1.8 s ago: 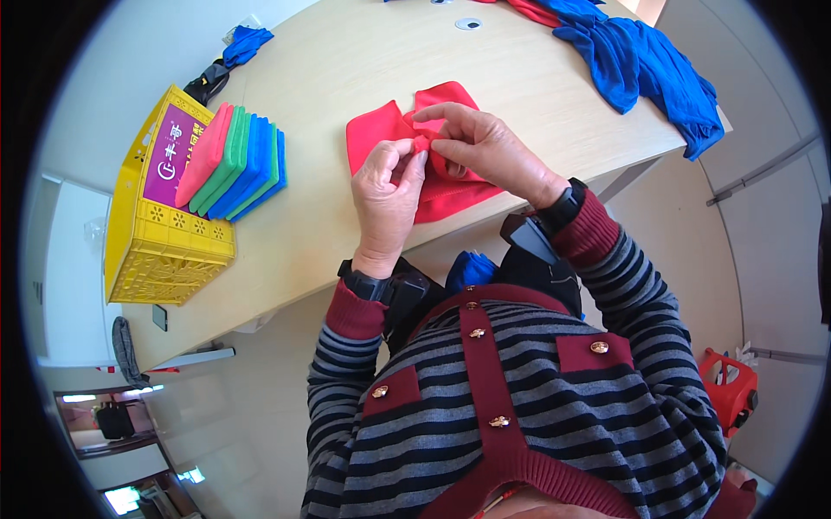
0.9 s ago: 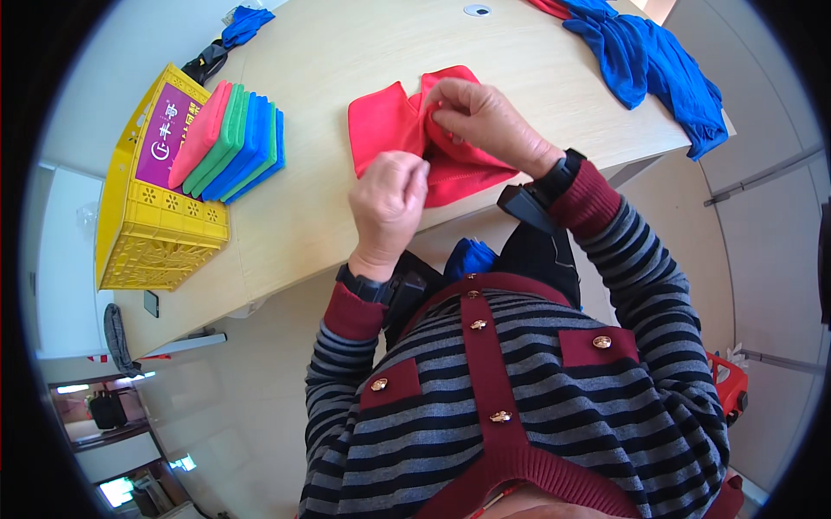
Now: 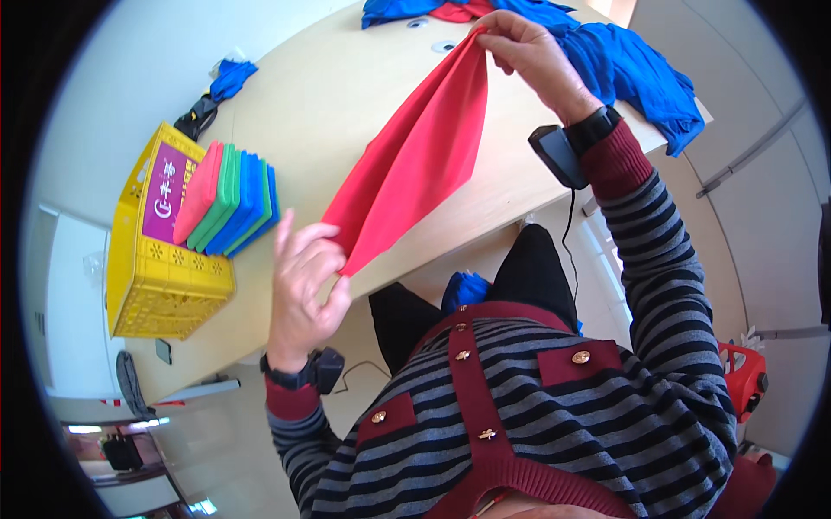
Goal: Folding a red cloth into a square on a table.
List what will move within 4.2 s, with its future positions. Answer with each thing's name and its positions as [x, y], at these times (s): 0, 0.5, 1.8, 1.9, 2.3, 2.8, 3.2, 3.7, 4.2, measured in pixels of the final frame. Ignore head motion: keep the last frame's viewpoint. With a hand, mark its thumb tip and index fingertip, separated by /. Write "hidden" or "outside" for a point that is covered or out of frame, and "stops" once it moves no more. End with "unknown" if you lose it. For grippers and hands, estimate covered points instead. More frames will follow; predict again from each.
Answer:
red cloth: [415, 153] [415, 153] [394, 119] [370, 128] [380, 143] [410, 173] stops
left hand: [344, 275]/[338, 272] [250, 218]/[233, 222] [198, 138]/[196, 137] [182, 122]/[179, 124] [337, 19]/[332, 5] [345, 219]/[340, 204] [355, 245]/[337, 231] [350, 241]/[340, 243] [341, 251]/[324, 242]
right hand: [481, 35]/[472, 34] [501, 24]/[490, 26] [493, 13]/[483, 9] [474, 40]/[463, 37] [487, 151]/[486, 152] [512, 190]/[512, 189] [517, 177]/[518, 175] [520, 183]/[524, 189] [522, 184]/[527, 184]

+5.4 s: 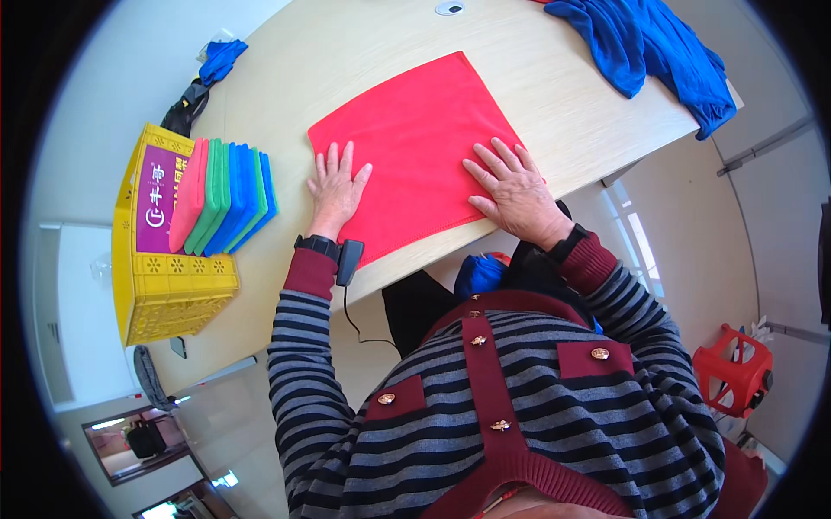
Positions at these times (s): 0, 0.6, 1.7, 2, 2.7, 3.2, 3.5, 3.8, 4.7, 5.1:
right hand: [472, 197]/[469, 157] [476, 202]/[473, 165] [481, 201]/[475, 163] [480, 200]/[475, 164] [486, 188]/[481, 164] [497, 186]/[497, 171] [416, 189]/[414, 154] [428, 194]/[425, 158] [423, 130]/[423, 97] [410, 106]/[415, 77]

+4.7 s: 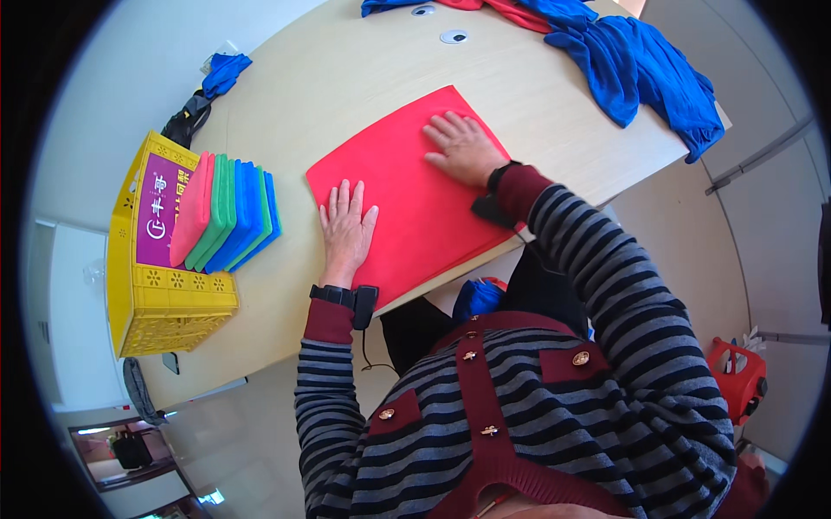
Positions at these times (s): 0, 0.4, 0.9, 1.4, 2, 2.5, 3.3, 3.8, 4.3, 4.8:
red cloth: [415, 195] [416, 197] [412, 200] [415, 196] [420, 191] [419, 192] [418, 194] [415, 202] [416, 227] [399, 191]
left hand: [374, 209]/[357, 183] [364, 188]/[349, 164] [356, 166]/[338, 147] [329, 186]/[306, 173] [398, 238]/[376, 211] [370, 253]/[349, 230] [376, 232]/[355, 209] [392, 300]/[376, 264] [368, 327]/[372, 314] [325, 207]/[321, 204]
right hand: [425, 159]/[425, 127] [413, 136]/[417, 107] [403, 127]/[406, 102] [473, 115]/[479, 93] [417, 233]/[413, 196] [498, 181]/[505, 147] [479, 178]/[486, 143] [495, 229]/[489, 184] [540, 238]/[517, 223] [459, 125]/[465, 121]

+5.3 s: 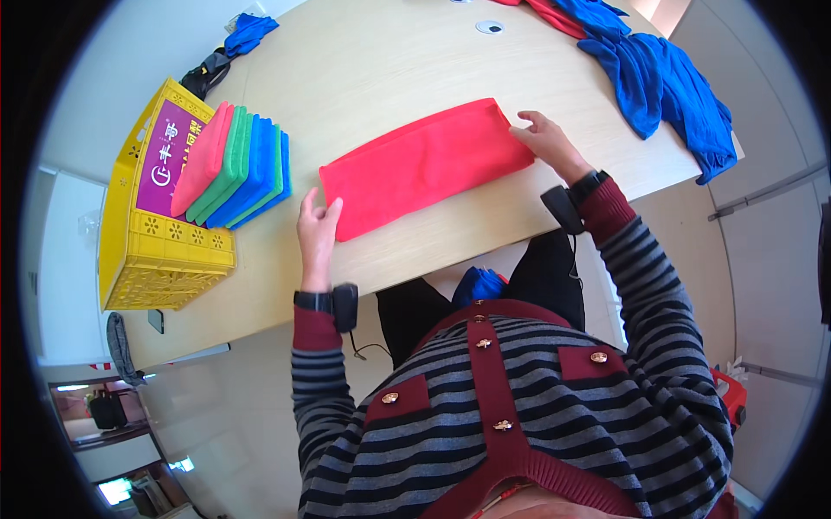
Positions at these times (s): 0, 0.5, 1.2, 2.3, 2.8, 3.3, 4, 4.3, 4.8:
red cloth: [422, 166] [423, 166] [418, 180] [415, 187] [422, 178] [415, 184] [422, 184] stops
left hand: [337, 203]/[316, 188] [348, 233]/[321, 209] [341, 251]/[319, 227] [354, 238]/[332, 226] [421, 202]/[396, 178] [372, 217]/[346, 194] [399, 196]/[380, 170] [396, 200]/[377, 173] [380, 201]/[366, 170]
right hand: [509, 129]/[516, 117] [515, 163]/[514, 140] [528, 167]/[514, 157] [512, 143]/[508, 129] [438, 189]/[429, 161] [484, 161]/[480, 132] [420, 188]/[413, 153] [450, 154]/[451, 120] [472, 164]/[477, 129]

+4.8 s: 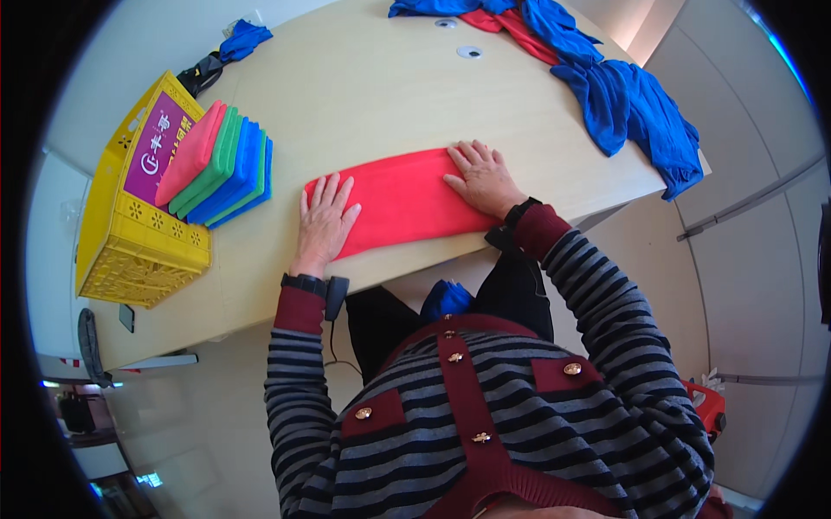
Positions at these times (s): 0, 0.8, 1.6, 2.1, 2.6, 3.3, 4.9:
red cloth: [400, 199] [404, 199] [405, 198] [403, 198] [404, 200] [405, 195] [405, 170]
left hand: [358, 207]/[348, 177] [349, 217]/[336, 190] [406, 251]/[393, 216] [381, 183]/[376, 168] [383, 180]/[376, 170] [330, 187]/[325, 181] [244, 146]/[236, 140]
right hand: [447, 176]/[454, 145] [460, 187]/[462, 156] [415, 224]/[413, 189] [439, 170]/[440, 153] [437, 170]/[436, 154] [475, 146]/[473, 138] [546, 71]/[541, 68]

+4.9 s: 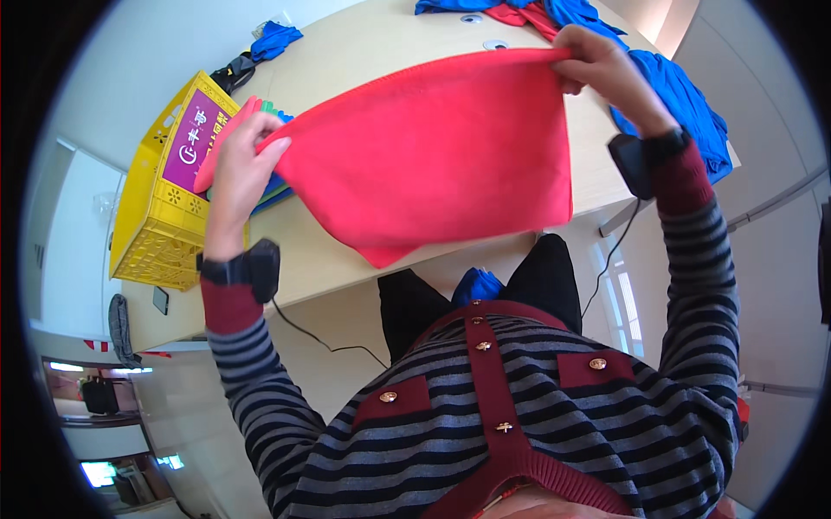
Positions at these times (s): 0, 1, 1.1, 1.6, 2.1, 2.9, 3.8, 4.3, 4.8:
red cloth: [428, 156] [423, 165] [420, 170] [430, 169] [434, 178] [432, 178] [427, 180] [430, 175] [436, 169]
left hand: [280, 136]/[272, 131] [352, 246]/[356, 241] [355, 253]/[358, 248] [401, 200]/[393, 177] [375, 213]/[358, 188] [365, 167]/[349, 149] [375, 139]/[358, 124] [354, 156]/[334, 144] [405, 192]/[392, 166]
right hand: [557, 59]/[552, 56] [539, 198]/[536, 192] [543, 202]/[540, 196] [419, 195]/[422, 165] [502, 167]/[511, 140] [485, 134]/[498, 111] [453, 113]/[461, 95] [499, 121]/[511, 102] [448, 180]/[451, 152]

